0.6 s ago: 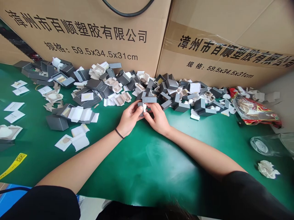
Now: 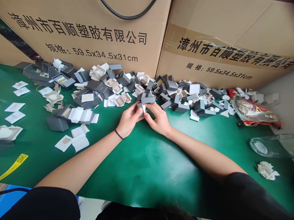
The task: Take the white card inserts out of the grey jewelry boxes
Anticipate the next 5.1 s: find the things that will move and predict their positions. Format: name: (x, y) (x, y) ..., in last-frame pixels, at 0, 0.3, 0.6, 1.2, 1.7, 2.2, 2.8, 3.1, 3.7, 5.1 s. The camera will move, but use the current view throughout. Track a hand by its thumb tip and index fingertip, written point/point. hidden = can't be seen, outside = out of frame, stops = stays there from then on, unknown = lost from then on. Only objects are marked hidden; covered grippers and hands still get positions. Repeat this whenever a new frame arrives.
grey jewelry box with white insert: (147, 103) (148, 104) (147, 103) (144, 104) (148, 106) (145, 108) (145, 110) (147, 113) (142, 114) (147, 119)
left hand: (143, 108)/(143, 102) (144, 110)/(145, 102) (143, 109)/(144, 102) (139, 106)/(143, 103) (142, 107)/(144, 107) (147, 111)/(144, 110) (145, 110)/(145, 111) (146, 113)/(145, 112) (143, 112)/(141, 109) (152, 130)/(156, 123)
right hand: (146, 114)/(142, 107) (147, 112)/(144, 109) (146, 113)/(142, 107) (149, 109)/(145, 106) (148, 107)/(150, 111) (146, 110)/(145, 109) (147, 111)/(148, 107) (148, 111)/(148, 112) (144, 114)/(146, 117) (144, 120)/(146, 121)

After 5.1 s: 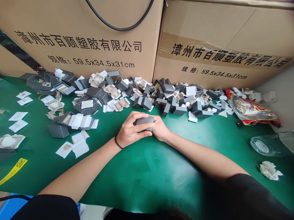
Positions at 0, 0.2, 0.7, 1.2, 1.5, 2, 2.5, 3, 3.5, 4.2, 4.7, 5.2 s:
grey jewelry box with white insert: (145, 123) (145, 125) (145, 124) (140, 118) (138, 116) (143, 114) (181, 90) (172, 93) hidden hidden hidden hidden
open grey jewelry box with beige lining: hidden hidden hidden hidden hidden hidden hidden hidden hidden hidden (138, 101) (144, 106)
left hand: (150, 133)/(153, 126) (151, 136)/(155, 130) (150, 133)/(155, 128) (145, 126)/(150, 118) (141, 124)/(146, 114) (145, 121)/(149, 110) (187, 96)/(189, 92) (167, 97)/(164, 88) (145, 104)/(144, 90) (138, 106)/(135, 104) (141, 99)/(146, 100) (140, 98)/(146, 101)
right hand: (142, 124)/(144, 124) (141, 125)/(142, 123) (141, 129)/(144, 125) (137, 127)/(139, 120) (135, 125)/(138, 124) (141, 119)/(142, 109) (190, 99)/(189, 94) (183, 101)/(179, 94) (155, 107)/(154, 106) (152, 109)/(145, 105) (162, 104)/(158, 96) (161, 101)/(155, 94)

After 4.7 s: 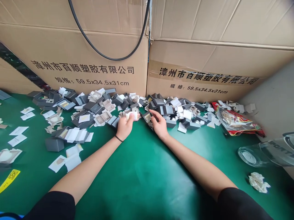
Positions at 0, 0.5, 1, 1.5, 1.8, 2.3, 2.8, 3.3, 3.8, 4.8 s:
open grey jewelry box with beige lining: (131, 116) (137, 121) (134, 120) (134, 120) (128, 117) (127, 116) (126, 115) (109, 100) (114, 102) (122, 115)
grey jewelry box with hinged lid: hidden hidden hidden hidden (139, 116) (138, 115) (141, 131) (139, 134) (151, 107) hidden
left hand: (133, 114)/(139, 114) (133, 113)/(138, 115) (129, 113)/(134, 117) (129, 113)/(134, 117) (120, 111)/(126, 115) (118, 110)/(123, 112) (118, 109)/(125, 111) (101, 94)/(106, 97) (105, 96)/(110, 100) (121, 105)/(121, 109)
right hand: (153, 118)/(150, 111) (151, 115)/(147, 109) (146, 120)/(142, 117) (145, 112)/(143, 110) (144, 113)/(144, 114) (144, 115)/(137, 107) (136, 121)/(134, 120) (135, 124)/(134, 128) (146, 110)/(147, 109) (120, 102)/(123, 99)

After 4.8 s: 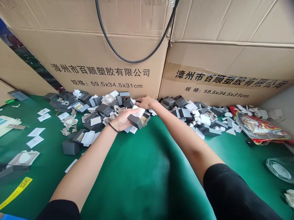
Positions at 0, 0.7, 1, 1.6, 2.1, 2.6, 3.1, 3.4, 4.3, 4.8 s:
open grey jewelry box with beige lining: (139, 119) (129, 112) (134, 115) (145, 125) (142, 125) (143, 126) (142, 123) (142, 123) (143, 124) (140, 128)
dark grey jewelry box: hidden (143, 123) (153, 120) (158, 106) hidden hidden hidden hidden hidden hidden
small grey jewelry box: hidden hidden hidden hidden hidden (181, 124) (169, 95) (167, 96) (160, 98) hidden
left hand: (138, 108)/(138, 112) (129, 103)/(132, 107) (135, 105)/(136, 109) (145, 115)/(147, 120) (139, 114)/(143, 117) (141, 115)/(145, 117) (140, 113)/(145, 116) (140, 114)/(144, 117) (140, 114)/(144, 117) (141, 116)/(147, 119)
right hand: (133, 104)/(135, 101) (139, 129)/(134, 120) (154, 121)/(147, 118) (163, 103)/(158, 103) (160, 120)/(159, 115) (183, 129)/(183, 122) (174, 98)/(181, 84) (167, 101)/(176, 83) (162, 107)/(157, 96) (148, 101)/(146, 101)

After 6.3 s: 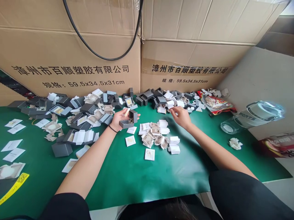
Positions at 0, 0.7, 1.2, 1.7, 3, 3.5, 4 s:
open grey jewelry box with beige lining: (128, 120) (138, 123) (141, 125) (142, 125) (139, 117) (139, 111) (140, 113)
folded white card insert: hidden hidden hidden hidden hidden (161, 113) (150, 129)
left hand: (126, 108)/(133, 112) (136, 112)/(142, 115) (139, 113)/(142, 116) (140, 114)/(143, 118) (133, 109)/(140, 111) (135, 105)/(140, 106) (136, 104)/(140, 106)
right hand: (171, 110)/(167, 110) (173, 111)/(170, 108) (176, 107)/(172, 107) (176, 101)/(172, 101) (153, 111)/(149, 114) (166, 104)/(161, 109) (158, 107)/(154, 114)

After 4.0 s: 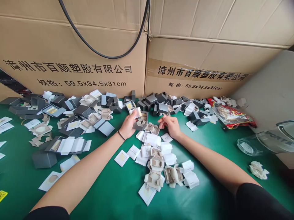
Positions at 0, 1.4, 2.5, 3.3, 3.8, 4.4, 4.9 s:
open grey jewelry box with beige lining: (140, 120) (146, 119) (149, 117) (144, 117) (139, 117) (139, 117) (141, 115)
white square card: (133, 152) (133, 152) (133, 152) (133, 152) (133, 152) (135, 157) (152, 118)
left hand: (137, 110)/(141, 112) (149, 124)/(149, 110) (147, 120)/(147, 116) (146, 122)/(146, 115) (144, 119)/(145, 114) (144, 118)/(144, 112) (146, 120)/(145, 112)
right hand: (162, 116)/(157, 123) (156, 119)/(156, 122) (151, 124)/(148, 124) (149, 126)/(146, 122) (142, 151)/(141, 147) (136, 161)/(131, 156) (156, 118)/(152, 116)

